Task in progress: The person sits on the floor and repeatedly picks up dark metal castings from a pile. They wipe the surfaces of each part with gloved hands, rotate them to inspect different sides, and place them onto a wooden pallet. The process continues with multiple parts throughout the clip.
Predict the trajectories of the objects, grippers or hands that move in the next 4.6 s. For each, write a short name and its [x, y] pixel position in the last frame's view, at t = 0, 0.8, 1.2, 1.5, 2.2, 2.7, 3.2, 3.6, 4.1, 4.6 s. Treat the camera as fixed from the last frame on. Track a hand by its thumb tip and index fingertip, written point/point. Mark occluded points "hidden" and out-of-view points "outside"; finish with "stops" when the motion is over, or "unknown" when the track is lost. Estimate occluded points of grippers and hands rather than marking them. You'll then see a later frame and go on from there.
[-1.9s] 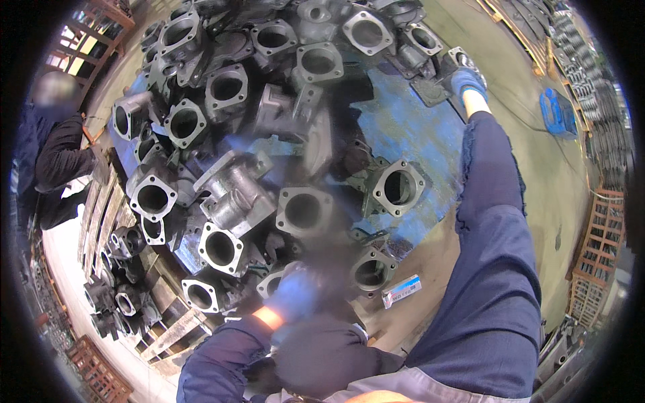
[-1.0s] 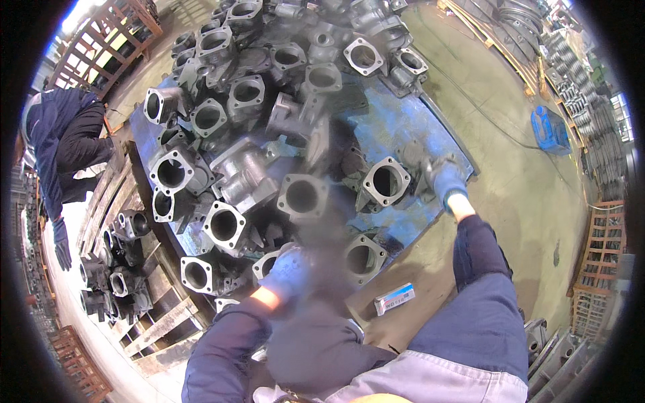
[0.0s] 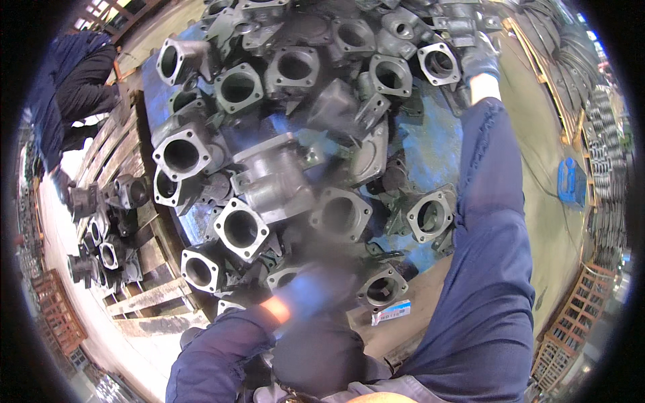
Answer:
dark metal flanged casting: [231, 308] [231, 308] [231, 308] [231, 308] [231, 308] [231, 308] [247, 298] [255, 272] [241, 301] [204, 259]
dark metal flanged casting: [477, 92] [477, 92] [467, 94] [471, 94] [471, 146] [459, 146] stops
dark metal flanged casting: [438, 65] [308, 80] [256, 98] stops
left hand: [348, 288]/[340, 286] [337, 288]/[333, 281] [316, 294]/[325, 282] [319, 294]/[326, 284] [336, 278]/[338, 273] [287, 312]/[290, 300] [155, 341]/[149, 331] [157, 318]/[153, 312] [155, 341]/[150, 332] [167, 297]/[160, 288]
right hand: [468, 49]/[474, 33] [305, 87]/[303, 66] [462, 72]/[474, 72] [471, 86]/[480, 81] [468, 127]/[467, 132] [342, 149]/[343, 129] [248, 314]/[242, 290] [251, 296]/[262, 279] [235, 305]/[227, 290] [175, 259]/[162, 229]

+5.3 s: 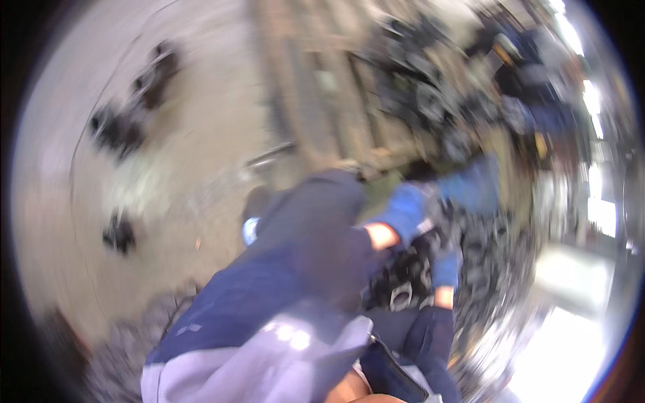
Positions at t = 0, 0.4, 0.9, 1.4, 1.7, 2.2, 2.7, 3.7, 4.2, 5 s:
dark metal flanged casting: [435, 230] [448, 245] [484, 241] [441, 242] [429, 233] [413, 225] [441, 261] [427, 256] [429, 236] [433, 237]
left hand: [434, 209]/[430, 202] [448, 199]/[458, 191] [457, 222]/[465, 215] [448, 212]/[452, 202] [444, 194]/[440, 180] [391, 199]/[394, 197] [438, 238]/[430, 234] [416, 238]/[410, 232] [430, 215]/[427, 215] [451, 194]/[451, 180]
right hand: [432, 237]/[448, 225] [454, 244]/[460, 240] [465, 231]/[461, 236] [449, 245]/[442, 241] [423, 254]/[416, 251] [412, 252]/[403, 249] [429, 281]/[423, 278] [420, 275]/[431, 274] [412, 252]/[414, 249] [345, 188]/[342, 189]

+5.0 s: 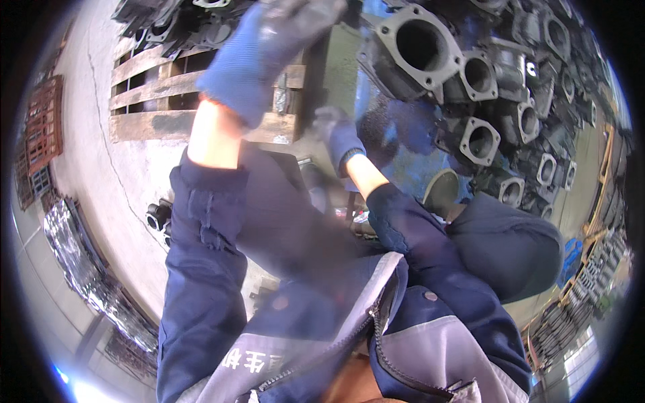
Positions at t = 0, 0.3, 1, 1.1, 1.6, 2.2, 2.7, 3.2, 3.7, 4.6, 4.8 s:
dark metal flanged casting: [411, 55] [411, 55] [411, 55] [411, 55] [411, 55] [411, 55] [411, 55] [411, 55] [412, 52] [386, 52] [388, 53]
small metal hand tool: [281, 98] [279, 89] hidden hidden hidden hidden hidden [312, 122] [452, 128] [439, 67] [438, 73]
left hand: [305, 15]/outside [185, 12]/[200, 1] [212, 40]/outside [215, 41]/outside [224, 46]/outside [231, 98]/outside [231, 61]/outside [296, 13]/outside [371, 51]/[372, 34] [346, 48]/[345, 41] [347, 47]/[347, 37]
right hand: [310, 112]/[316, 112] [279, 104]/[298, 105] [289, 95]/[300, 97] [289, 98]/[295, 97] [307, 130]/[316, 129] [302, 138]/[301, 136] [302, 141]/[299, 143] [320, 133]/[316, 123] [440, 120]/[437, 111] [438, 73]/[431, 58] [432, 82]/[427, 72]

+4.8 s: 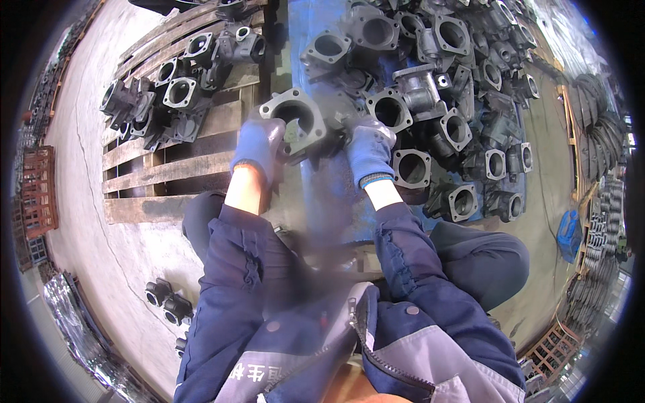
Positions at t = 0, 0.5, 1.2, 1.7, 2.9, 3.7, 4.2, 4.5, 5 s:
small metal hand tool: [350, 125] [346, 116] [365, 145] hidden hidden [370, 127] [364, 123] [360, 122] [364, 128]
left hand: [276, 127]/[278, 118] [279, 122]/[278, 106] [282, 122]/[287, 101] [283, 117]/[287, 103] [292, 133]/[291, 107] [285, 112]/[284, 104] stops
right hand: [356, 133]/[351, 126] [362, 127]/[363, 127] [368, 154]/[366, 146] [270, 210]/[264, 206] [263, 216]/[260, 214] [375, 133]/[372, 120] [371, 129]/[364, 117] [369, 132]/[364, 120] [365, 131]/[362, 120]

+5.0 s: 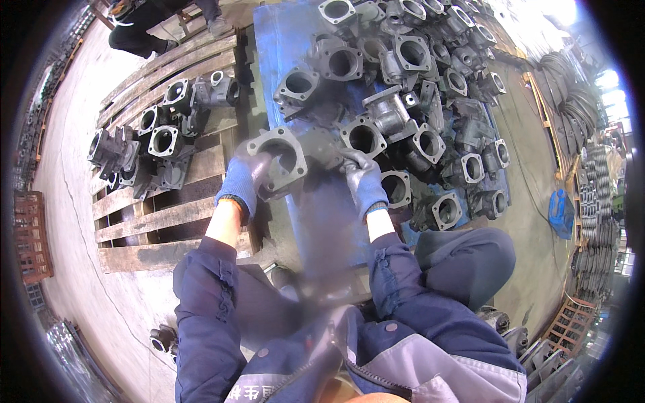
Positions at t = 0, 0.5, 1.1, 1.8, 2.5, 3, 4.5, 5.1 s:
dark metal flanged casting: [288, 161] [287, 161] [287, 162] [287, 161] [287, 161] [294, 154] [319, 159] [339, 160]
small metal hand tool: [342, 157] [338, 156] [339, 154] [340, 156] [311, 206] [292, 240] hidden hidden
left hand: [265, 156]/[262, 143] [265, 159]/[262, 149] [265, 159]/[264, 148] [266, 157]/[263, 146] [264, 159]/[262, 147] [277, 158]/[273, 147] [267, 157]/[265, 157] [304, 180]/[303, 162]
right hand: [343, 161]/[338, 151] [340, 159]/[343, 148] [343, 160]/[340, 152] [344, 159]/[343, 150] [335, 169]/[332, 154] [295, 237]/[294, 241] [339, 164]/[341, 169] [377, 160]/[375, 153]

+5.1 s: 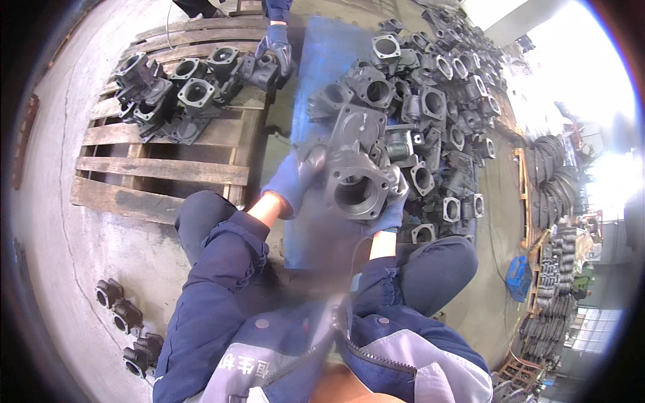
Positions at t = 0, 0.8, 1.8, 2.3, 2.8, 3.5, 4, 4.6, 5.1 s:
dark metal flanged casting: [353, 166] [376, 159] [368, 159] [377, 154] [374, 149] [357, 134] [321, 135] [309, 155] [335, 143]
left hand: [318, 173]/[321, 158] [338, 148]/[339, 165] [331, 152]/[329, 157] [326, 139]/[337, 133] [315, 129]/[338, 134] [294, 127]/[312, 117] [287, 138]/[301, 125] [309, 156]/[318, 148] [293, 129]/[306, 140]
right hand: [385, 175]/[381, 171] [400, 171]/[393, 156] [410, 157]/[408, 152] [416, 157]/[397, 144] [413, 166]/[402, 155] [430, 134]/[404, 138] [352, 174]/[370, 135] [319, 222]/[339, 163] [371, 158]/[368, 152]

